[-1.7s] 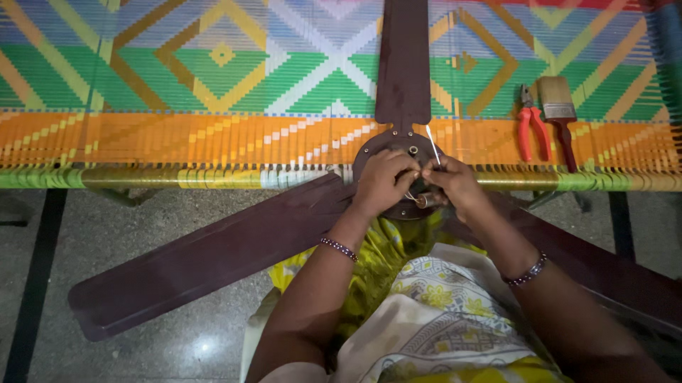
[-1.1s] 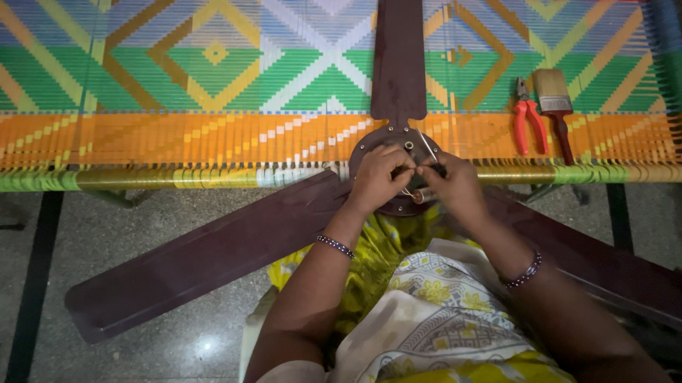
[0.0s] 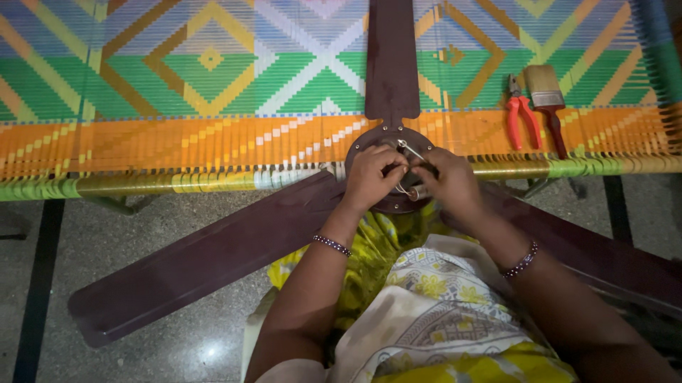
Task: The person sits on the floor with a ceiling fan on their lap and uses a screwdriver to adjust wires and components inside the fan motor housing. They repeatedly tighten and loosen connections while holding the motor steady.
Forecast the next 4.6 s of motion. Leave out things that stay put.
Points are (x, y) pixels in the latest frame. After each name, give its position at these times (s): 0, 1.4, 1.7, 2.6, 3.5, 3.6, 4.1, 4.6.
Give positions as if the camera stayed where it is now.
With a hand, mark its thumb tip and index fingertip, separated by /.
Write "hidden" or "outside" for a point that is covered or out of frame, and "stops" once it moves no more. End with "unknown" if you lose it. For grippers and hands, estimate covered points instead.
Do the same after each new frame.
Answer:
left hand: (404, 169)/(403, 165) (391, 163)/(387, 156) stops
right hand: (416, 172)/(419, 161) (429, 170)/(427, 162) (426, 172)/(424, 164) (424, 172)/(423, 163) (413, 157)/(409, 152) stops

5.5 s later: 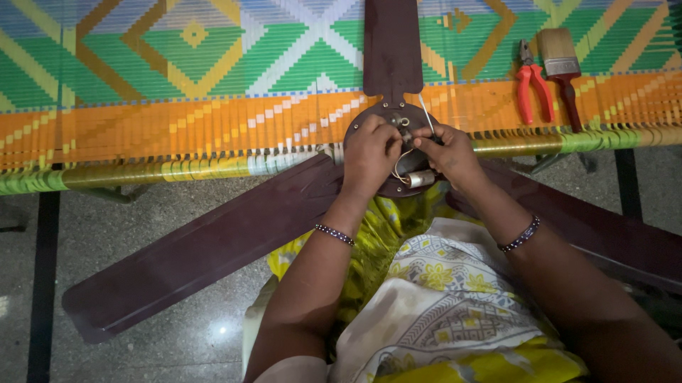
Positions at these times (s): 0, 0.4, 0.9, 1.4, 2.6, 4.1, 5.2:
dark brown ceiling fan: (393, 149) (395, 148) (395, 149) (395, 150) (389, 148) (381, 142) (378, 140)
black-handled screwdriver: (433, 129) (434, 130) (439, 134) (435, 134) (442, 142) (441, 141) (424, 159)
left hand: (398, 142)/(395, 138) (396, 142)/(396, 134) (388, 141)/(387, 133) (397, 145)/(392, 140) (373, 148)/(373, 138) (379, 135)/(375, 128) (375, 133)/(375, 129)
right hand: (415, 141)/(413, 137) (417, 142)/(415, 136) (420, 144)/(417, 137) (417, 146)/(413, 142) (425, 154)/(422, 146) (438, 157)/(439, 130) (425, 170)/(425, 149)

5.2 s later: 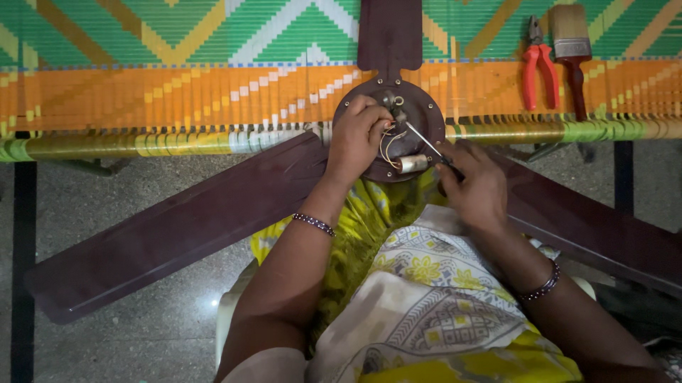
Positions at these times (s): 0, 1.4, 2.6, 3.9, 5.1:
dark brown ceiling fan: (389, 130) (389, 131) (388, 129) (383, 111) (387, 155)
black-handled screwdriver: (439, 153) (430, 151) (430, 145) (489, 111) (507, 142)
left hand: (386, 122)/(387, 117) (388, 122)/(387, 117) (390, 120)/(388, 113) (336, 110)/(328, 105) (336, 149)/(328, 146)
right hand: (439, 166)/(441, 142) (434, 167)/(434, 148) (434, 158)/(432, 147) (481, 121)/(486, 117) (498, 155)/(504, 134)

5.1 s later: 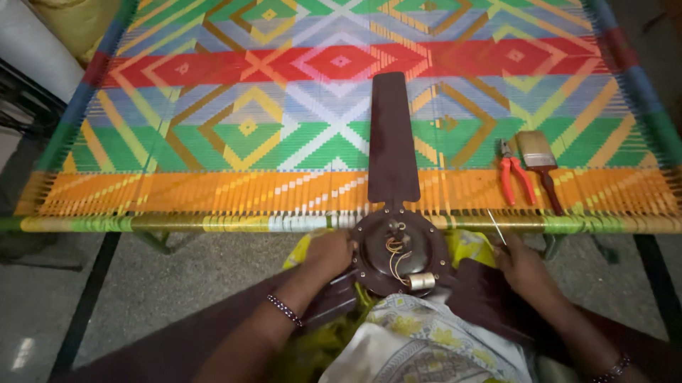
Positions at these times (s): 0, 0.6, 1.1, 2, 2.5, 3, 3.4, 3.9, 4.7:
black-handled screwdriver: (503, 240) (494, 250) (482, 258) (451, 270) (446, 271) stops
left hand: (355, 244)/(349, 242) (398, 245)/(410, 216) (394, 254)/(423, 221) (400, 254)/(425, 222) stops
right hand: (497, 251)/(499, 234) (505, 258)/(504, 246) (476, 272)/(484, 253) (460, 284)/(459, 272) (457, 288)/(452, 272) (456, 289)/(448, 271) (454, 288)/(448, 271) (457, 292)/(447, 274) (458, 295)/(447, 278)

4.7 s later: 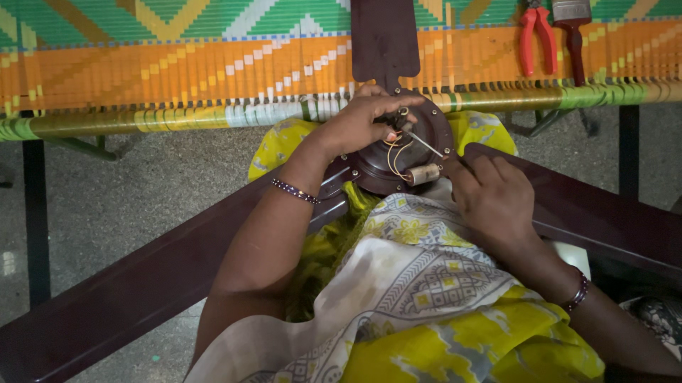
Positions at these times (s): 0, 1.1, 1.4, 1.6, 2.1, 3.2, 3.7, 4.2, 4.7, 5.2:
black-handled screwdriver: (441, 156) (439, 160) (442, 164) (441, 163) (442, 163) (448, 164) (447, 166) (447, 166) (451, 167) (441, 169)
right hand: (457, 182)/(446, 163) (449, 178)/(445, 145) (443, 185)/(454, 179) (448, 181)/(453, 176) (441, 175)/(453, 171) (453, 181)/(460, 161) (449, 184)/(455, 164) (448, 178)/(456, 165) (455, 185)/(470, 165) (455, 196)/(451, 180)

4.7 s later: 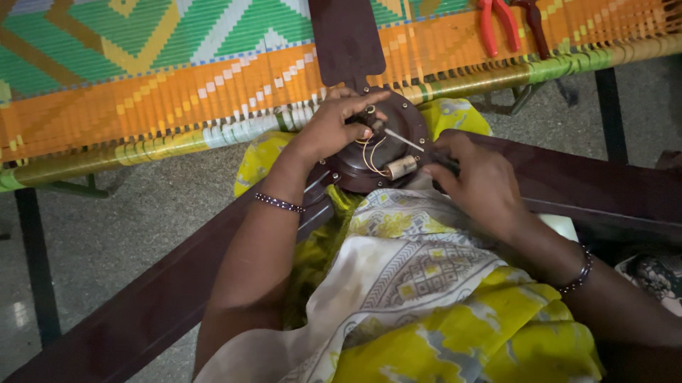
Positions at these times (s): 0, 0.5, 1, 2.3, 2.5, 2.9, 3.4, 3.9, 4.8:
right hand: (430, 168)/(442, 146) (433, 178)/(427, 164) (431, 177)/(426, 161) (421, 175)/(420, 155) (420, 174)/(422, 153) (420, 171)/(423, 149) (421, 166)/(431, 154) (426, 171)/(432, 166) (417, 164)/(432, 158)

